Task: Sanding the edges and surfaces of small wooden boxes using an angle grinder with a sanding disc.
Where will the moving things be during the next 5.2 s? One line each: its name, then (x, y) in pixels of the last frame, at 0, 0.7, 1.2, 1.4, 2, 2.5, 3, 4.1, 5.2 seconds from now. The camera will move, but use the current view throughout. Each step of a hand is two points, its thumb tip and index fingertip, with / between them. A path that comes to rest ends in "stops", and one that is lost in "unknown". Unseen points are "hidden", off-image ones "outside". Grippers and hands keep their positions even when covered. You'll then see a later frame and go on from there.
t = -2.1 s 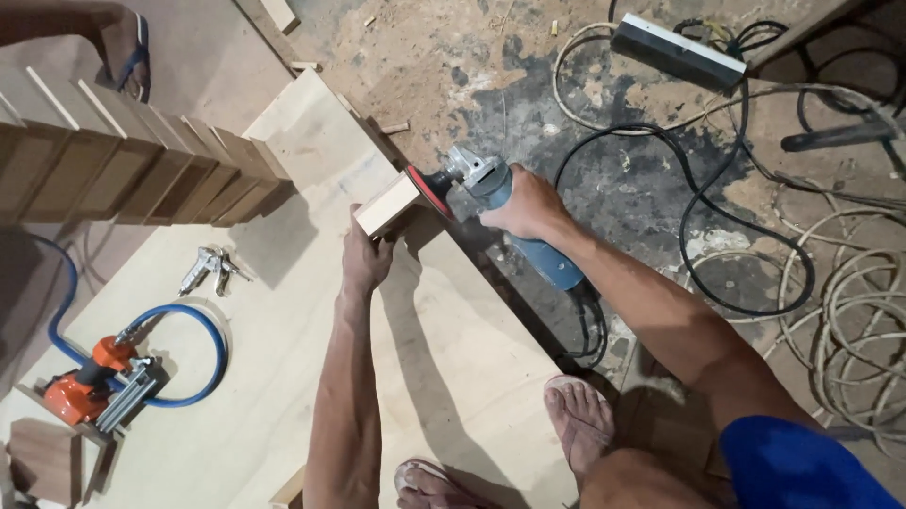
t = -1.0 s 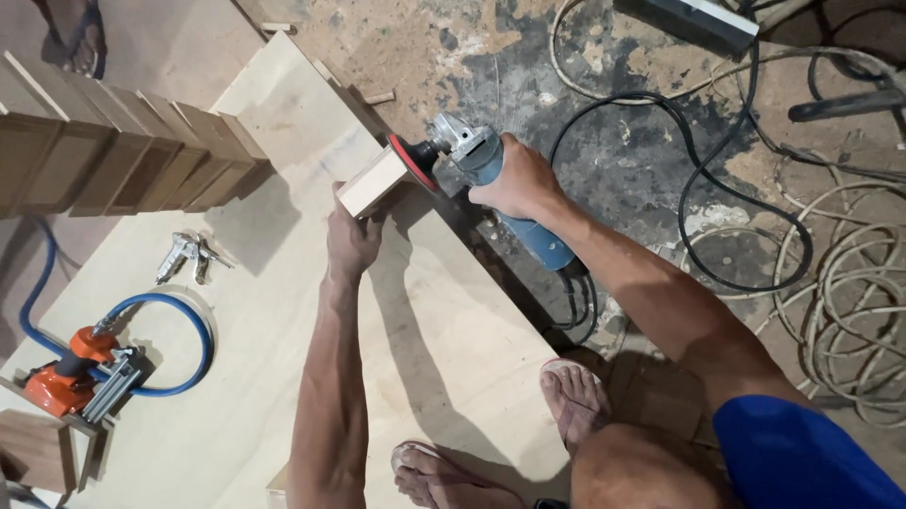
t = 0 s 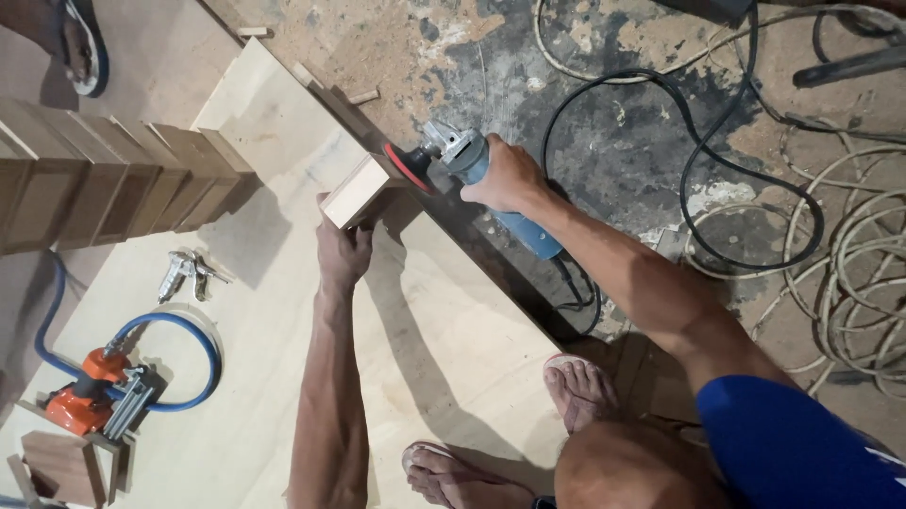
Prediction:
blue angle grinder with red sanding disc: (481, 177) (482, 179) (487, 177) (552, 181) (597, 204) (545, 196) (492, 184) (485, 181) (493, 188)
small wooden box: (355, 194) (357, 191) (357, 191) (358, 218) (354, 230) (379, 190) (382, 184) (381, 188) (379, 192)
left hand: (359, 224)/(337, 201) (360, 219)/(344, 206) (362, 223)/(338, 202) (363, 241)/(325, 220) (352, 268)/(322, 249) (387, 221)/(349, 203) (378, 211)/(349, 204) stops
right hand: (460, 191)/(487, 151) (459, 191)/(484, 151) (452, 195)/(488, 148) (525, 189)/(557, 152) (572, 213)/(604, 192) (507, 212)/(542, 174) (456, 197)/(489, 152) (457, 196)/(487, 147) (468, 199)/(493, 163)

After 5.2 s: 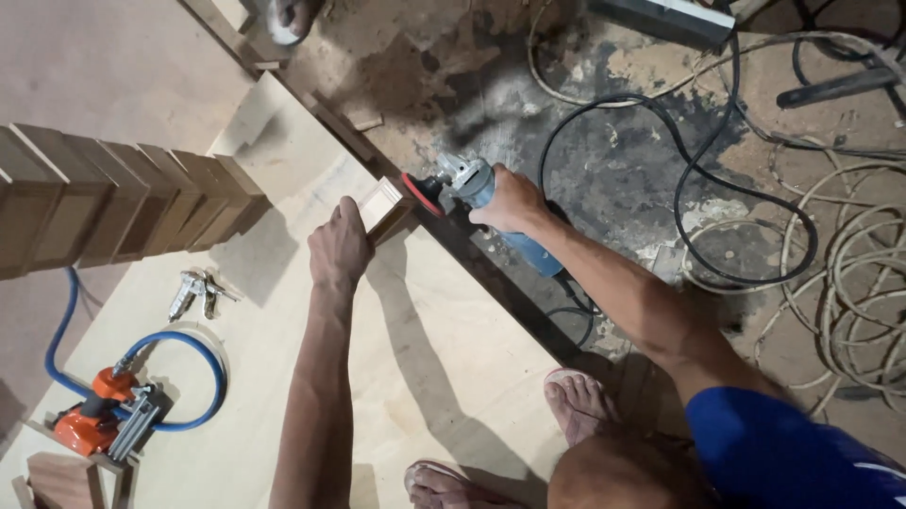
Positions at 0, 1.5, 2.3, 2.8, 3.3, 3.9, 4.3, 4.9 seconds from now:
blue angle grinder with red sanding disc: (490, 204) (576, 215) (542, 209) (507, 197) (481, 189) (475, 192) stops
small wooden box: (381, 209) (348, 257) (366, 207) (369, 198) stops
left hand: (381, 230)/(350, 225) (362, 269)/(322, 250) (366, 237)/(337, 223) (358, 227)/(336, 213) (361, 225)/(339, 211) (361, 224)/(339, 206) (357, 223)/(341, 206) (343, 218)/(340, 207)
right hand: (466, 214)/(489, 180) (548, 229)/(581, 204) (510, 221)/(540, 186) (475, 213)/(505, 173) (450, 205)/(479, 162) (442, 205)/(472, 160) (440, 203)/(469, 159) (443, 201)/(471, 151)

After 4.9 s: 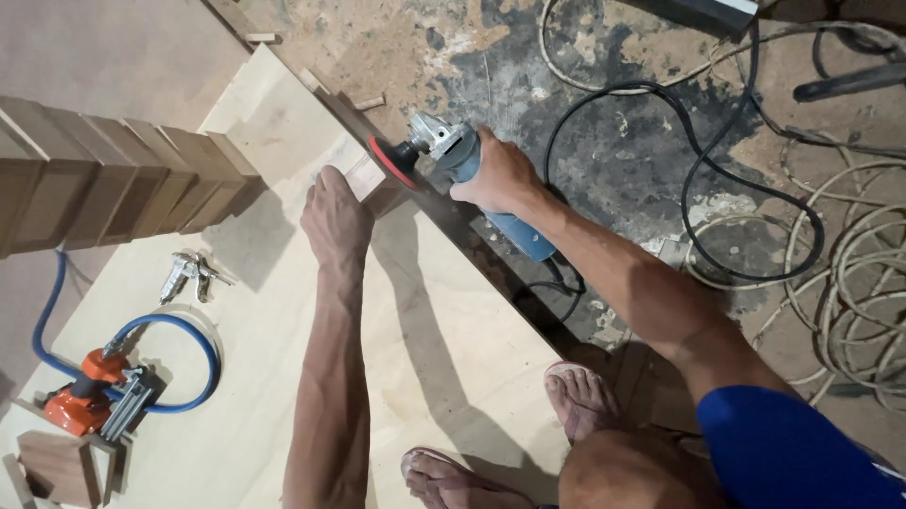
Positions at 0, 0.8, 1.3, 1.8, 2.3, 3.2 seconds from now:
blue angle grinder with red sanding disc: (477, 177) (484, 184) (481, 182) (486, 184) (585, 211) (558, 212)
small wooden box: (368, 182) (365, 181) (363, 176) (364, 176) (370, 228) (368, 230)
left hand: (344, 203)/(341, 192) (356, 206)/(340, 192) (351, 205)/(340, 191) (352, 206)/(341, 191) (364, 247)/(323, 232) (348, 258)/(329, 255)
right hand: (450, 189)/(480, 136) (465, 195)/(487, 164) (456, 197)/(483, 156) (458, 201)/(487, 162) (555, 212)/(587, 187) (524, 220)/(559, 193)

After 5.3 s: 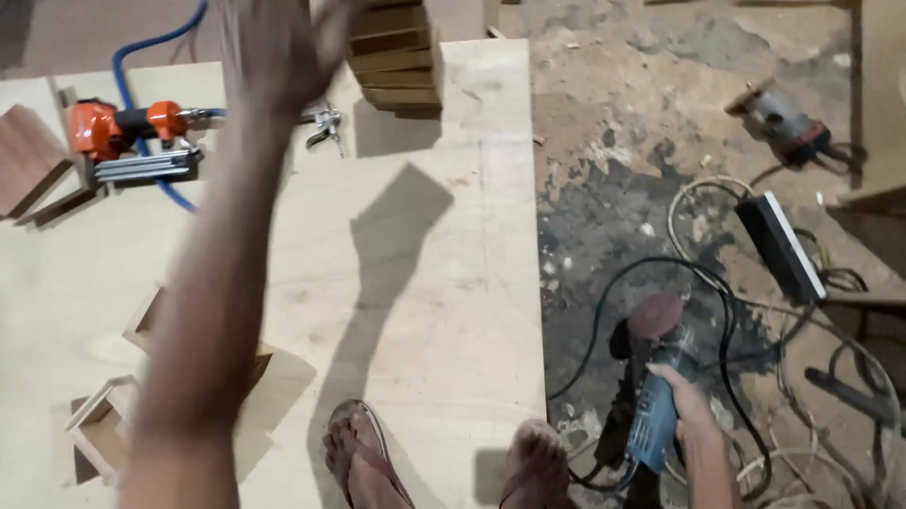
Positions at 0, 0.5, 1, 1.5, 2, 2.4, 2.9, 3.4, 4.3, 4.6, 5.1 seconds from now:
blue angle grinder with red sanding disc: (660, 389) (671, 388) (652, 371) (647, 297) (635, 275) (620, 269) (620, 264) (614, 264) (608, 277) (611, 270) (624, 266)
small wooden box: hidden (478, 267) (504, 211) (528, 212) (531, 201) stops
right hand: (649, 364)/(650, 376) (646, 362)/(662, 365) (637, 354)/(649, 362) (618, 283)/(650, 277) (610, 263)/(643, 254) (600, 262)/(633, 265) (595, 253)/(636, 245) (590, 256)/(626, 245) (593, 269)/(614, 260) (593, 262)/(619, 251) (596, 255)/(631, 242)

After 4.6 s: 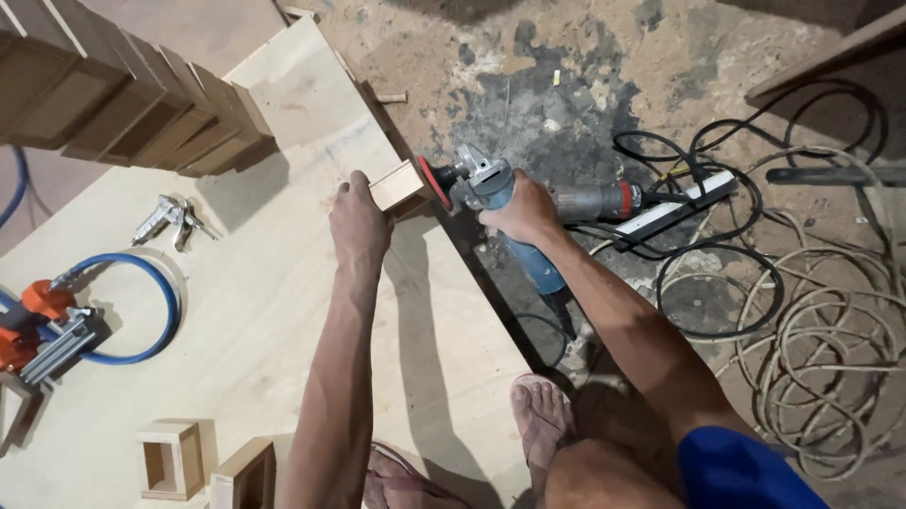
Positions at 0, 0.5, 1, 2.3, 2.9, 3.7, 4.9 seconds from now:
blue angle grinder with red sanding disc: (507, 209) (509, 206) (505, 206) (576, 236) (525, 208) (514, 199) (510, 203)
right hand: (483, 215)/(508, 184) (474, 215)/(508, 174) (474, 216)/(507, 181) (541, 242)/(574, 221) (489, 212)/(520, 179) (489, 209)/(517, 174) (479, 215)/(504, 183)

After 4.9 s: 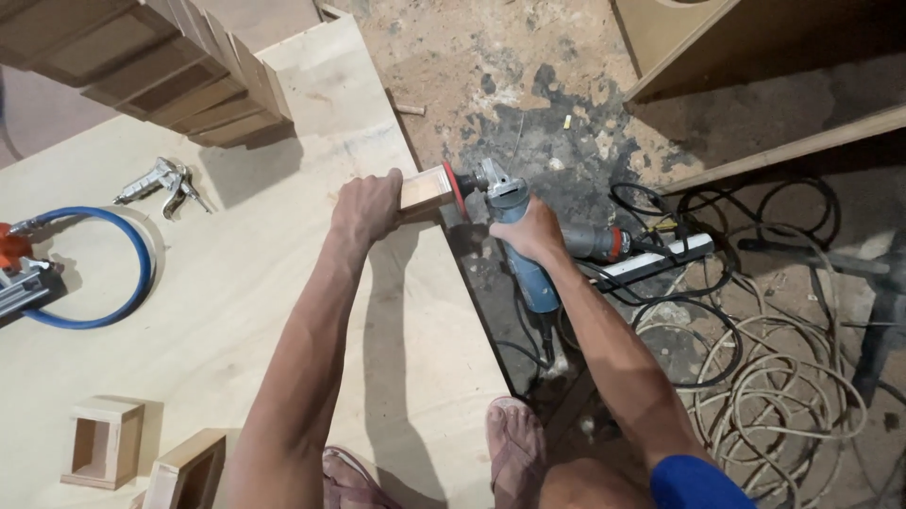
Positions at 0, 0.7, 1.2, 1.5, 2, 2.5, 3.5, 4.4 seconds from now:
blue angle grinder with red sanding disc: (515, 226) (520, 226) (517, 223) (531, 255) (571, 262) (535, 237) (505, 209) (509, 227)
small wooden box: (425, 191) (425, 188) (426, 189) (411, 190) (387, 196) (408, 180) stops
left hand: (401, 216)/(387, 196) (413, 211)/(390, 192) (410, 213)/(390, 193) (410, 217)/(380, 194) (374, 228)/(365, 182) (391, 206)/(377, 183) stops
right hand: (486, 232)/(512, 207) (491, 228)/(517, 201) (485, 229)/(512, 205) (506, 252)/(534, 240) (546, 257)/(576, 248) (504, 238)/(532, 216) (477, 211)/(511, 180) (480, 223)/(508, 202)

